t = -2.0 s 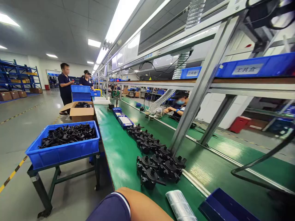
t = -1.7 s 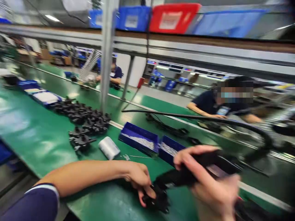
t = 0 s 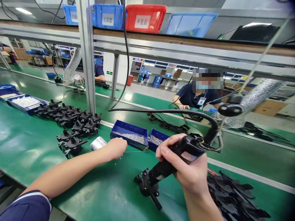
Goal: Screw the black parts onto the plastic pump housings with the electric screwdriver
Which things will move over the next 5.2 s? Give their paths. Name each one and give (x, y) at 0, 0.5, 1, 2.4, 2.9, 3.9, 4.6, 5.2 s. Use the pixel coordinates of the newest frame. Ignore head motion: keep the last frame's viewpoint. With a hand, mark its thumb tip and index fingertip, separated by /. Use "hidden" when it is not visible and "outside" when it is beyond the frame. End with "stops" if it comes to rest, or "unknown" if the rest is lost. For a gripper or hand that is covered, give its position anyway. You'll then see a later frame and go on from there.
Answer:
black electric screwdriver: (177, 157) (176, 158) (174, 158) (169, 154) (170, 156) (179, 157) (173, 154) (170, 152)
black plastic pump housing: (147, 186) (150, 186) (148, 186) (150, 184) (144, 180) (146, 177) stops
left hand: (118, 153)/(121, 153) (127, 161)/(131, 161) (144, 174)/(141, 172) (152, 187)/(143, 177) (121, 154)/(123, 157) (140, 171)/(136, 170) (148, 181)/(139, 171) (149, 183)/(140, 174)
right hand: (161, 145)/(167, 145) (161, 146)/(168, 146) (160, 146)/(166, 145) (157, 145)/(164, 144) (152, 143)/(159, 145) (166, 141)/(174, 144) (160, 140)/(167, 142) (159, 138)/(166, 141)

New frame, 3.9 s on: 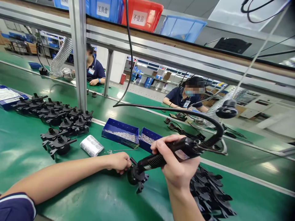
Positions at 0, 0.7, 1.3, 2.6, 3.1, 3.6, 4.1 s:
black electric screwdriver: (169, 155) (163, 153) (160, 150) (159, 153) (160, 154) (157, 153) (171, 144)
black plastic pump housing: (137, 176) (136, 175) (137, 174) (136, 169) (139, 168) (140, 172) (140, 162)
left hand: (131, 169)/(127, 168) (138, 179)/(129, 169) (139, 180)/(130, 172) (143, 183)/(144, 158) (145, 182)/(145, 160) (143, 181)/(143, 159) (141, 175)/(138, 150)
right hand: (157, 140)/(164, 143) (152, 139)/(158, 140) (151, 137)/(157, 140) (150, 144)/(156, 143) (146, 149)/(153, 150) (147, 144)/(153, 147) (161, 134)/(165, 136)

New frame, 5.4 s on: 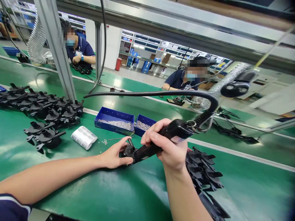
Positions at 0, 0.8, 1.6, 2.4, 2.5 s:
black electric screwdriver: (162, 139) (159, 139) (158, 134) (161, 133) (182, 131)
black plastic pump housing: (129, 153) (128, 154) (133, 164) (133, 162) (132, 160)
left hand: (134, 163)/(132, 138) (135, 165)/(133, 141) (138, 176)/(137, 149) (136, 168)/(133, 144) (135, 166)/(129, 138)
right hand: (151, 133)/(156, 132) (147, 134)/(154, 134) (146, 132)/(152, 131) (142, 123)/(149, 128) (158, 120)/(165, 128)

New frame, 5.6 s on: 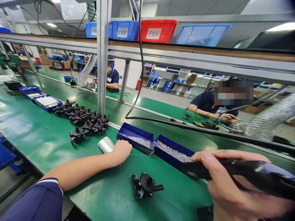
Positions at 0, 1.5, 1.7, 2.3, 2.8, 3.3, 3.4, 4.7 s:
black electric screwdriver: (242, 176) (178, 162) (174, 161) (172, 158) (170, 157) (168, 157) (171, 159) (183, 162)
left hand: (128, 153)/(130, 152) (153, 195)/(144, 186) (152, 195)/(144, 183) (151, 191)/(143, 182) unknown
right hand: (197, 148)/(209, 157) (166, 152)/(172, 153) (162, 152)/(169, 152) (164, 146)/(169, 145) (161, 145)/(164, 145) (160, 145)/(162, 147) (160, 146)/(163, 148) (169, 147)/(174, 150)

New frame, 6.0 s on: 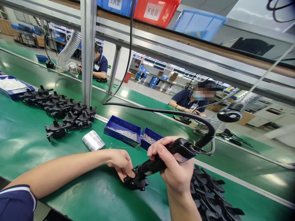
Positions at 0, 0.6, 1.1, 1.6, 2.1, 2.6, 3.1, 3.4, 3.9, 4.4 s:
black electric screwdriver: (166, 158) (160, 160) (158, 156) (158, 157) (169, 163) (166, 160) (166, 164) (166, 164) (168, 163) (166, 162)
black plastic pump housing: (136, 180) (135, 181) (135, 181) (137, 182) (132, 188) (136, 183) (138, 187) (138, 187) (140, 190) (140, 190)
left hand: (135, 181)/(131, 173) (135, 184)/(130, 178) (136, 183)/(129, 179) (136, 189)/(138, 172) (108, 143)/(112, 144) (126, 163)/(128, 163) (136, 178)/(126, 169) (136, 179)/(131, 174) (142, 190)/(133, 181) (141, 188)/(133, 181)
right hand: (158, 143)/(162, 144) (158, 162)/(159, 157) (148, 141)/(153, 142) (153, 150)/(156, 148) (162, 151)/(164, 149) (161, 153)/(162, 150) (157, 159)/(159, 154) (157, 162)/(159, 155) (162, 160)/(162, 154) (165, 161)/(164, 154)

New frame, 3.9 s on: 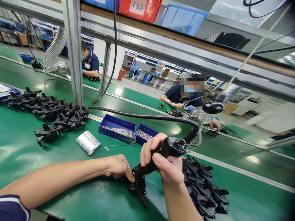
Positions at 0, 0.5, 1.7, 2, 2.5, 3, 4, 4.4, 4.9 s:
black electric screwdriver: (159, 157) (157, 156) (163, 155) (172, 149) (162, 150) (168, 148) (164, 156) (164, 156) (165, 153)
black plastic pump housing: (137, 185) (138, 186) (143, 177) (144, 169) (144, 175) (143, 178) (143, 179) (143, 178) (143, 175)
curled sheet of silver labels: (88, 142) (88, 142) (81, 139) (81, 142) stops
left hand: (138, 185)/(130, 178) (137, 184)/(130, 178) (101, 150)/(104, 146) (102, 149)/(106, 149) (118, 158)/(119, 159) (131, 169)/(128, 169) (136, 178)/(133, 173) (147, 182)/(134, 177) (147, 180)/(134, 168)
right hand: (153, 155)/(153, 150) (156, 156)/(155, 149) (155, 149)/(157, 146) (164, 138)/(169, 139) (157, 138)/(159, 139) (159, 135)/(162, 137) (156, 147)/(158, 145) (155, 146)/(157, 145) (158, 148)/(160, 145)

